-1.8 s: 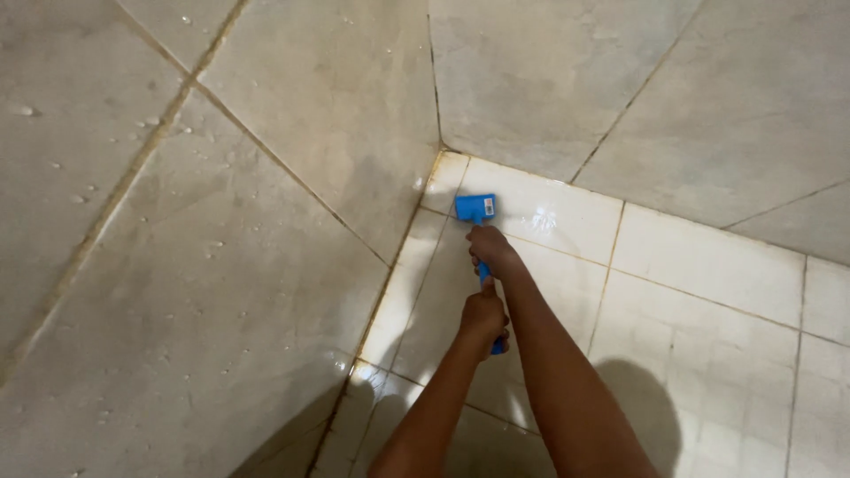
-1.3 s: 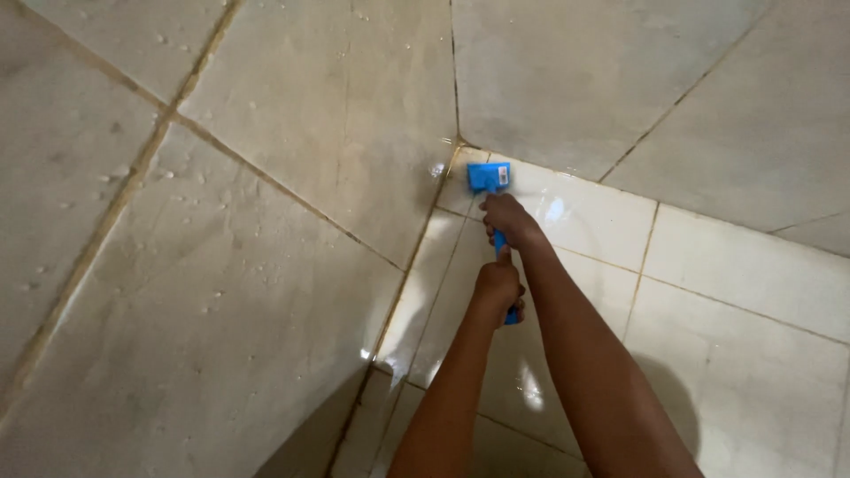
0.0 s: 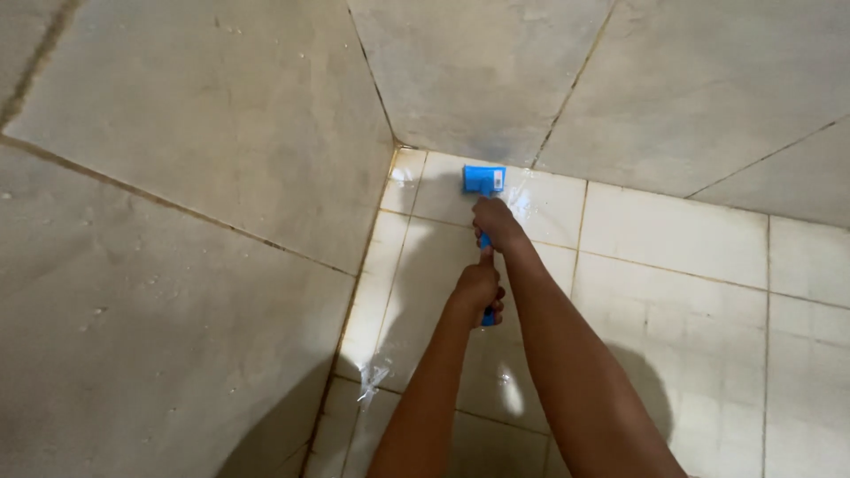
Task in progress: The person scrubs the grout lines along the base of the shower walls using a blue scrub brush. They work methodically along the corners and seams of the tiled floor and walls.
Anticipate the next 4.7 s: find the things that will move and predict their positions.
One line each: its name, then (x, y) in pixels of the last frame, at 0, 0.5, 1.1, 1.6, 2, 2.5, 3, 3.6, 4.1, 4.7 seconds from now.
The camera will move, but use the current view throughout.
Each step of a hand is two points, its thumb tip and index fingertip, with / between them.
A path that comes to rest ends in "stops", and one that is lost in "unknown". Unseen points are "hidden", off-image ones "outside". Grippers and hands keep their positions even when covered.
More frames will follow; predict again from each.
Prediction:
blue scrub brush: (485, 198) (498, 199) (525, 227) (550, 217) (550, 236) (569, 229) (569, 211) (573, 236) (598, 215) (586, 241)
left hand: (489, 250)/(497, 282) (500, 253)/(507, 286) (528, 274)/(531, 313) (548, 266)/(549, 304) (552, 289)/(551, 330) (569, 279)/(569, 323) (568, 266)/(568, 308) (572, 294)/(571, 337) (597, 269)/(597, 311) (588, 289)/(586, 331)
right hand: (473, 206)/(473, 219) (487, 206)/(486, 216) (512, 235)/(509, 243) (541, 221)/(533, 228) (543, 239)/(536, 250) (559, 233)/(549, 241) (560, 218)/(550, 227) (567, 236)/(556, 256) (591, 216)/(579, 234) (582, 237)/(570, 258)

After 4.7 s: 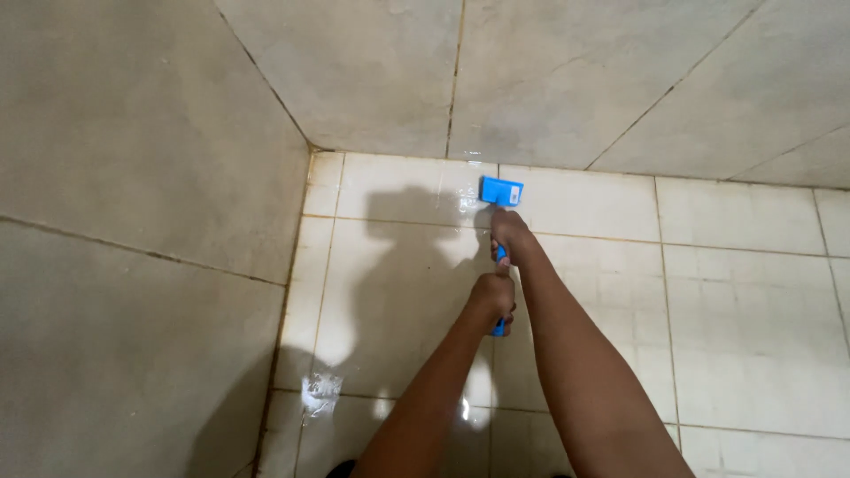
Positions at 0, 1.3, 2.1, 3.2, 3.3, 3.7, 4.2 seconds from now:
blue scrub brush: (501, 211) (529, 212) (548, 198) (533, 204) (538, 214) (576, 237) (546, 221)
left hand: (506, 257)/(512, 296) (524, 258)/(520, 297) (539, 253)/(535, 267) (532, 257)/(532, 285) (539, 265)/(540, 295) (578, 295)/(576, 324) (542, 274)/(542, 303)
right hand: (499, 208)/(492, 230) (528, 209)/(514, 229) (541, 205)/(538, 214) (531, 210)/(525, 217) (538, 213)/(531, 227) (574, 241)/(568, 250) (539, 230)/(536, 236)

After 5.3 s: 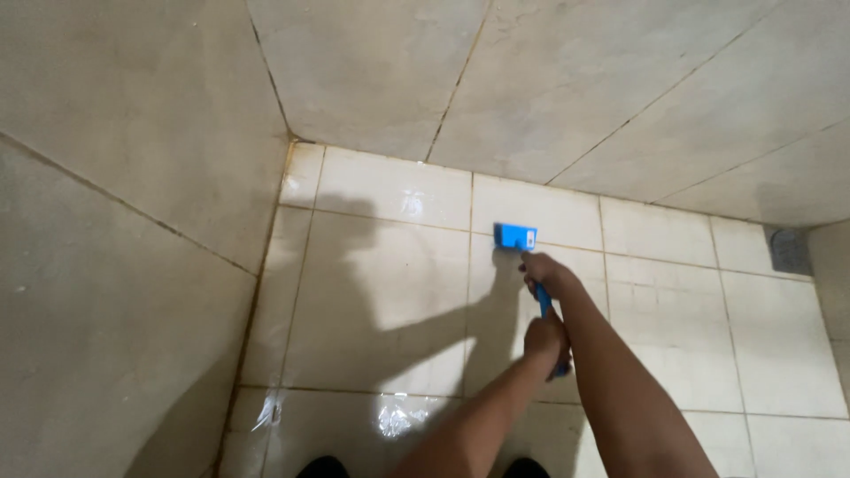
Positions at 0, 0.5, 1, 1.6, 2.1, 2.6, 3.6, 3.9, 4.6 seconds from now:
blue scrub brush: (523, 254) (487, 231) (483, 252) (513, 238) (513, 252) (531, 269) (538, 250) (554, 249) (564, 269)
left hand: (550, 308)/(565, 336) (481, 265)/(476, 287) (484, 313)/(486, 326) (514, 289)/(516, 298) (522, 301)/(533, 320) (554, 313)/(566, 346) (556, 293)/(563, 313) (564, 274)/(574, 306) (586, 315)/(594, 327)
right hand: (521, 255)/(517, 274) (479, 223)/(478, 228) (469, 257)/(468, 261) (502, 261)/(507, 267) (511, 259)/(513, 262) (530, 274)/(529, 269) (527, 255)/(527, 256) (541, 250)/(544, 251) (562, 270)/(561, 272)

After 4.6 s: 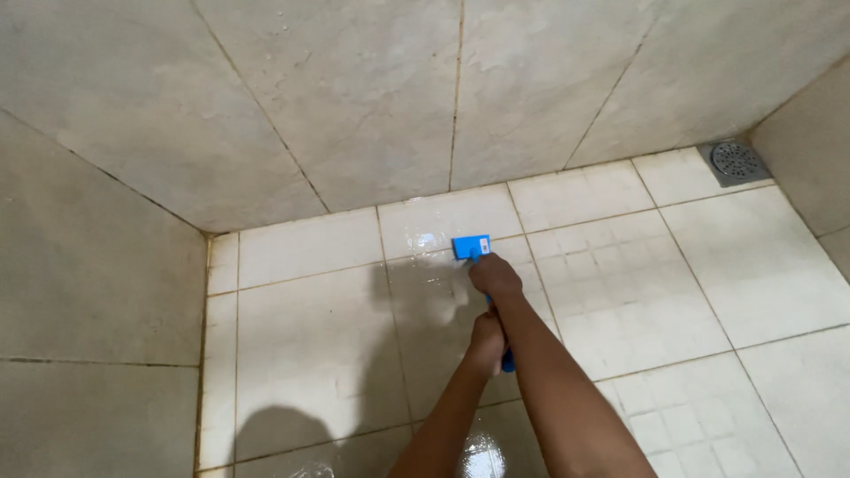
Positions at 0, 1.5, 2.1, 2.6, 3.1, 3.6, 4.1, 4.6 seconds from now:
blue scrub brush: (477, 263) (489, 248) (490, 220) (495, 231) (497, 226) (504, 198) (511, 217) (515, 219)
left hand: (505, 303)/(519, 312) (516, 288)/(528, 299) (506, 264)/(520, 283) (508, 268)/(522, 288) (507, 262)/(517, 274) (516, 236)/(521, 244) (522, 254)/(529, 264) (523, 256)/(532, 267)
right hand: (477, 264)/(482, 265) (489, 252)/(494, 256) (488, 224)/(493, 219) (492, 234)/(498, 233) (495, 226)/(494, 239) (503, 202)/(501, 217) (510, 218)/(509, 233) (514, 220)/(510, 234)

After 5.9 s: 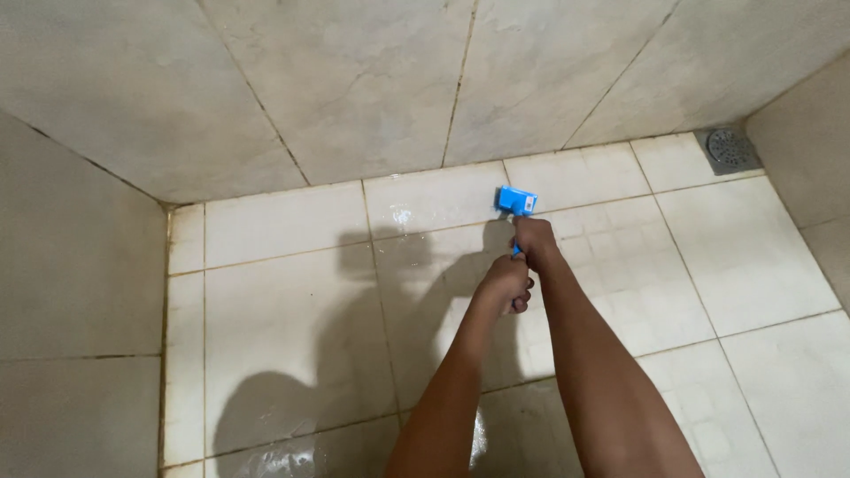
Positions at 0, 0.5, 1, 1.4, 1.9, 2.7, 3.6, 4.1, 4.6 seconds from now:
blue scrub brush: (517, 218) (522, 195) (526, 211) (528, 226) (552, 210) (493, 207) (551, 233) (497, 224) (565, 250)
left hand: (521, 254)/(527, 268) (522, 237)/(530, 249) (524, 250)/(532, 261) (531, 262)/(536, 275) (550, 249)/(557, 262) (494, 244)/(500, 256) (551, 270)/(559, 283) (500, 261)/(511, 272) (577, 303)/(582, 306)
right hand: (515, 220)/(511, 234) (516, 218)/(519, 218) (521, 232)/(524, 235) (528, 226)/(522, 243) (547, 225)/(546, 233) (493, 221)/(493, 227) (550, 237)/(544, 253) (497, 226)/(493, 244) (565, 254)/(561, 271)

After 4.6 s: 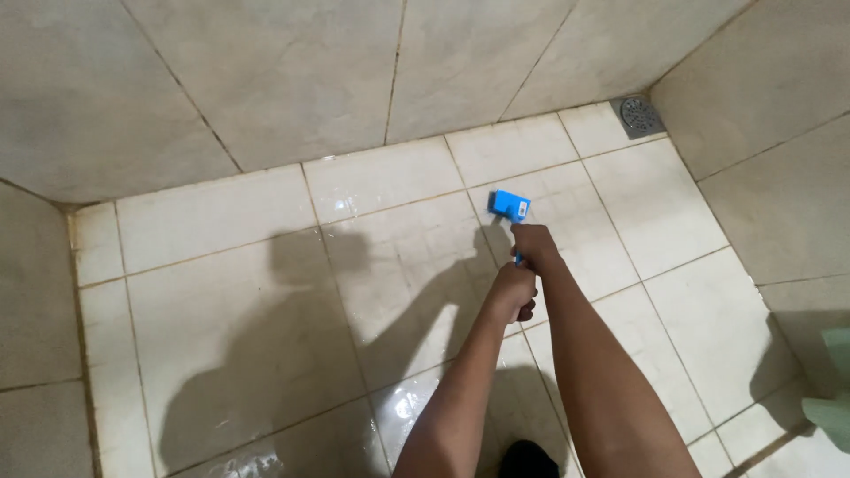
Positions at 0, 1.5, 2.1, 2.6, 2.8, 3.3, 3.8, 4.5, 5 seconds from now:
blue scrub brush: (514, 223) (484, 222) (386, 218) (445, 222) (453, 221) (355, 233) (399, 229) (397, 234) (374, 239)
left hand: (529, 273)/(534, 275) (505, 266)/(510, 280) (401, 272)/(410, 284) (461, 262)/(473, 283) (469, 263)/(477, 283) (384, 275)/(401, 289) (425, 261)/(446, 284) (426, 268)/(443, 282) (406, 268)/(432, 281)
right hand: (514, 227)/(512, 243) (485, 236)/(485, 241) (384, 229)/(392, 245) (447, 229)/(448, 248) (452, 228)/(454, 248) (359, 240)/(366, 253) (400, 233)/(408, 251) (399, 239)/(410, 254) (376, 245)/(387, 260)

